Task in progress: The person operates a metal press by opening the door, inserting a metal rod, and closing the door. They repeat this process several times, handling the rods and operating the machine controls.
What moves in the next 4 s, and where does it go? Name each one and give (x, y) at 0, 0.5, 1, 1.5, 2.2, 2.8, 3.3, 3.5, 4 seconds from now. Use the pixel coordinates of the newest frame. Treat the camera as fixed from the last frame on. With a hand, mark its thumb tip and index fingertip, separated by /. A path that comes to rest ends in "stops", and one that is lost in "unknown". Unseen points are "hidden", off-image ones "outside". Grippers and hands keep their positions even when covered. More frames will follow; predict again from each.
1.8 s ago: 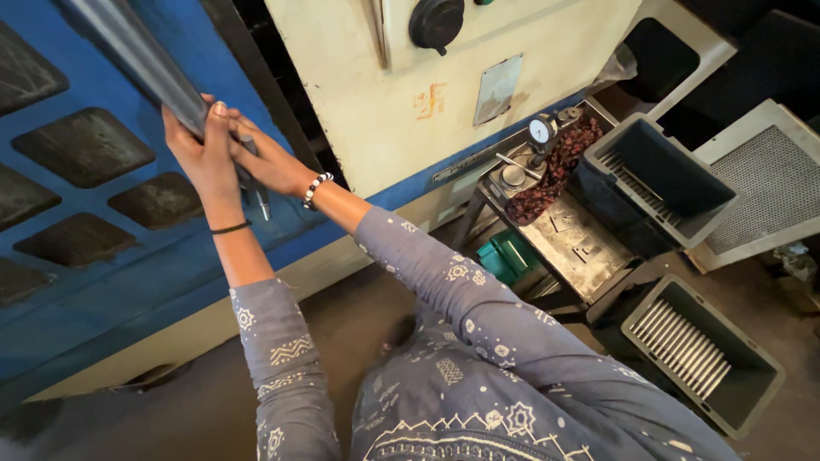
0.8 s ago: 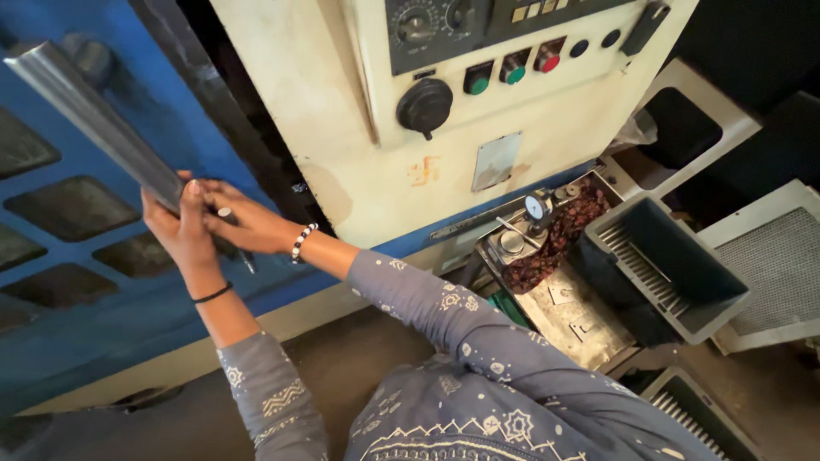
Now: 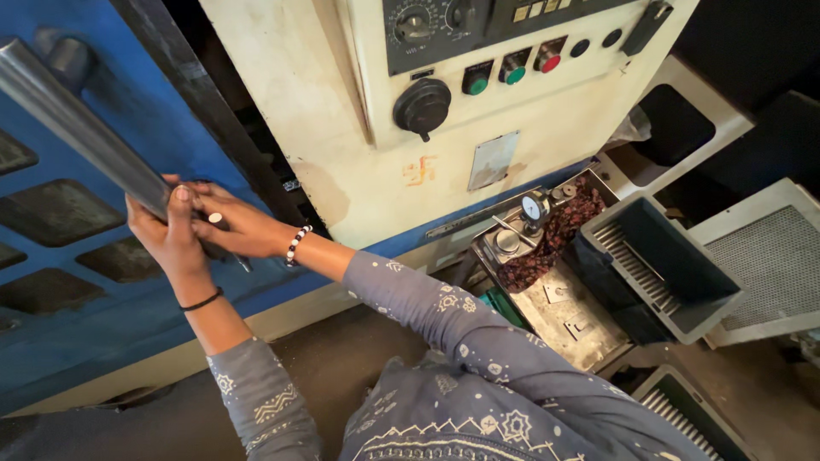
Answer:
blue sliding machine door with steel handle: (100, 218) (97, 221) (104, 224) (83, 223) (74, 204) (77, 217) (74, 215) (52, 215) (53, 216)
slim steel rod: (229, 243) (230, 244) (229, 244) (227, 248) (220, 245) (223, 249) (226, 248) (224, 230) (235, 223)
left hand: (182, 186)/(171, 183) (184, 185)/(172, 181) (182, 186)/(171, 184) (173, 192)/(162, 185) (165, 199)/(153, 192) (165, 198)/(157, 193) (171, 200)/(156, 197) (177, 189)/(158, 197) (171, 178)/(156, 197)
right hand: (180, 230)/(157, 185) (184, 229)/(164, 187) (181, 230)/(159, 186) (178, 235)/(151, 190) (174, 242)/(148, 190) (176, 246)/(155, 203) (188, 246)/(158, 212) (194, 238)/(167, 218) (209, 226)/(180, 215)

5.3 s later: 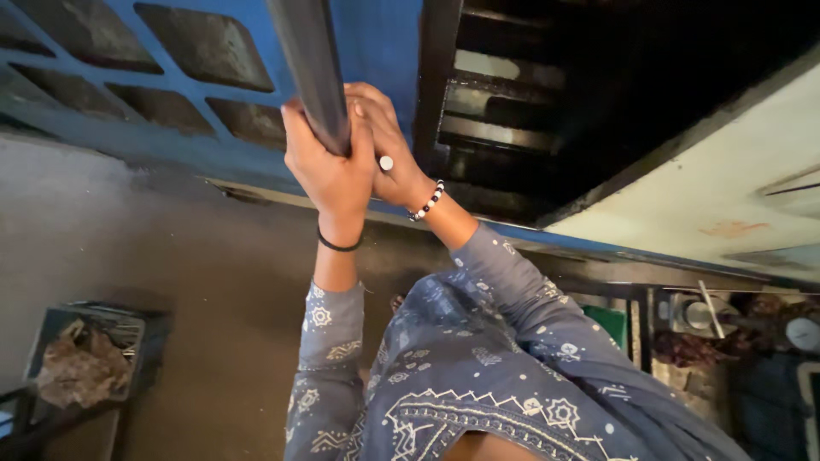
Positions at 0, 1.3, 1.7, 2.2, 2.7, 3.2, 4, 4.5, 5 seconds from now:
blue sliding machine door with steel handle: (218, 83) outside outside outside (217, 19) (188, 44) (122, 76) (113, 204) (138, 64)
slim steel rod: (386, 166) (470, 192) (470, 179) (461, 146) (444, 117) hidden hidden (376, 20) (375, 16)
steel rod with machined end: hidden hidden hidden hidden hidden hidden (369, 64) (390, 70) (393, 66)
left hand: (358, 107)/(321, 94) (359, 213)/(351, 222) (338, 188)/(323, 186) (338, 203)/(329, 216) (317, 180)/(295, 186) (303, 236)/(292, 242) (216, 203)/(172, 224) (212, 275)/(197, 282) (226, 211)/(195, 210)
right hand: (346, 149)/(342, 104) (499, 156)/(484, 153) (483, 138)/(471, 137) (456, 133)/(458, 131) (453, 51)/(440, 68) (432, 48)/(404, 60) outside/(365, 2) (365, 76)/(403, 27) (369, 77)/(401, 24)

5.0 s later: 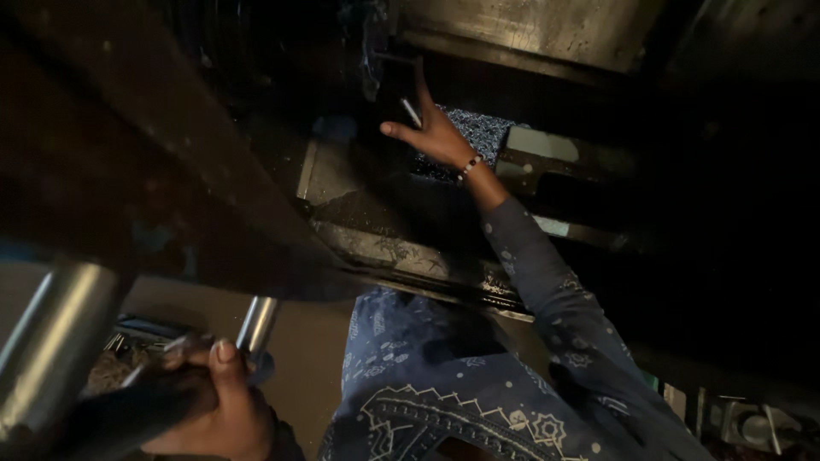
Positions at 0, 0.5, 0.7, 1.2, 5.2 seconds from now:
blue sliding machine door with steel handle: (115, 192) (116, 170) (114, 164) (114, 149) (517, 333)
left hand: (219, 346)/(184, 349) (212, 318)/(181, 326) (215, 313)/(178, 322) (220, 307)/(188, 314) (651, 442)/(661, 435)
right hand: (385, 130)/(424, 63) (381, 120)/(422, 52) (379, 115)/(422, 48) (373, 110)/(422, 41) unknown

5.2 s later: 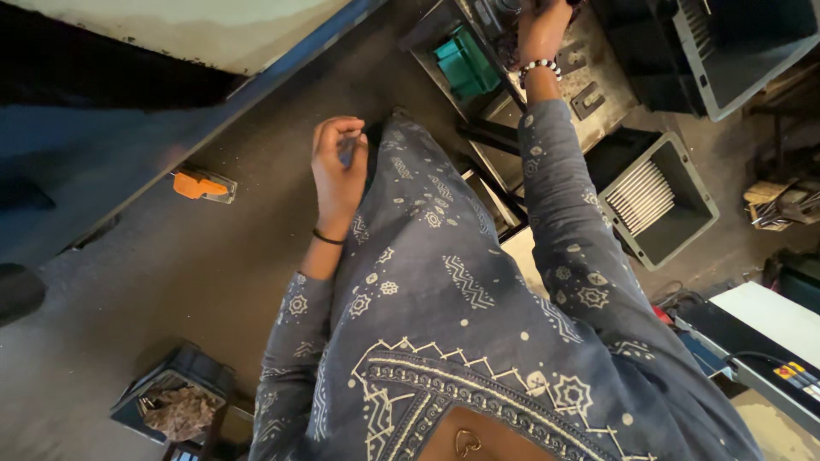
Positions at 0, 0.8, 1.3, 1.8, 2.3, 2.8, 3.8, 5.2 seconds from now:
steel rod with machined end: hidden hidden (577, 122) (658, 145) (723, 139) (745, 145) (776, 143) (680, 154)
dark U-shaped snap gauge: (573, 59) (573, 59) (573, 59) (565, 77) (558, 95) (729, 140) (785, 109) (680, 136)
left hand: (365, 121)/(361, 106) (362, 125)/(359, 111) (499, 122)/(511, 97) (522, 115)/(564, 87) (566, 100)/(575, 86) (710, 161)/(726, 152) (777, 128)/(811, 108) (711, 96)/(708, 105)

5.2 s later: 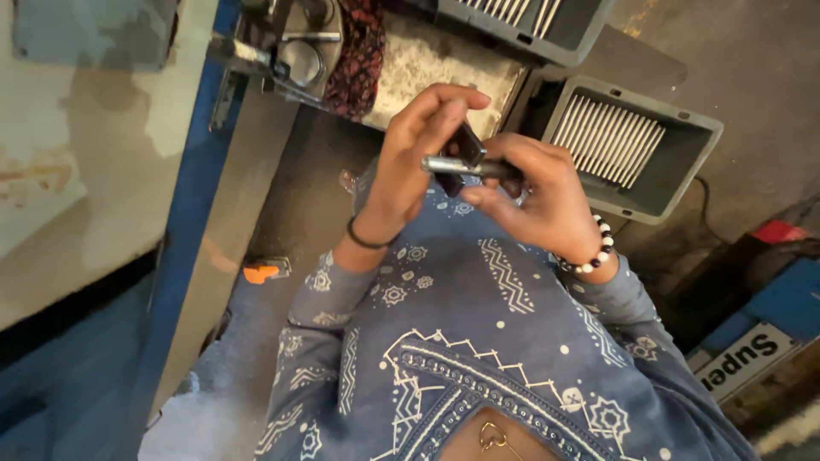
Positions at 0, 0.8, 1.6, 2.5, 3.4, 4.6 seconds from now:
steel rod with machined end: (477, 168) (461, 153) (516, 133) (544, 147) (501, 106) (505, 223)
dark U-shaped snap gauge: (459, 154) (451, 138) (411, 94) (396, 83) stops
square U-shaped snap gauge: (449, 82) (449, 82) (449, 82) (454, 94) (425, 80) (482, 238)
left hand: (453, 107)/(476, 104) (444, 91)/(464, 111) (409, 63)/(416, 66) (458, 108)/(473, 75) (425, 70)/(428, 59) (474, 268)/(463, 275)
right hand: (469, 190)/(489, 165) (463, 161)/(470, 145) (497, 146)/(489, 153) (562, 151)/(525, 155) (512, 98)/(483, 86) (521, 232)/(495, 243)

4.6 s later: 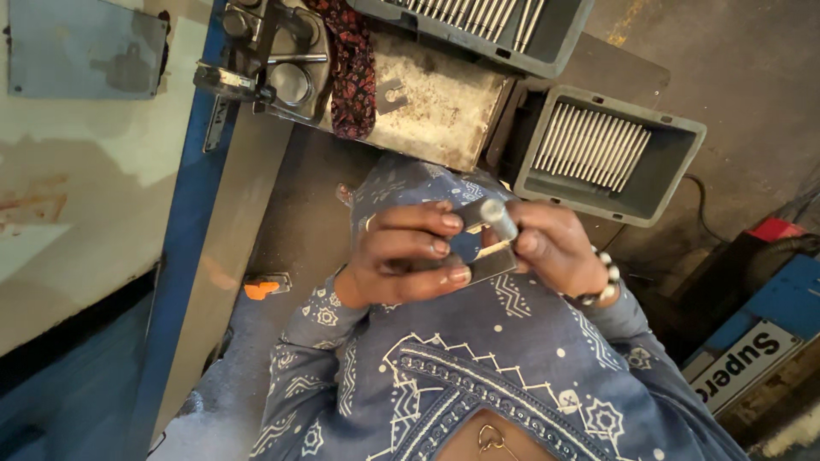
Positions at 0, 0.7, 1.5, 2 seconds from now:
steel rod with machined end: (504, 227) (468, 235) (606, 171) (544, 188)
square U-shaped snap gauge: (482, 241) (465, 230) (421, 135) (452, 122)
left hand: (476, 271)/(465, 278) (466, 274)/(456, 185) (427, 147)/(426, 108) (469, 134)/(471, 85)
right hand: (519, 235)/(494, 246) (488, 250)/(499, 231) (608, 183)/(597, 162) (562, 189)/(530, 196)

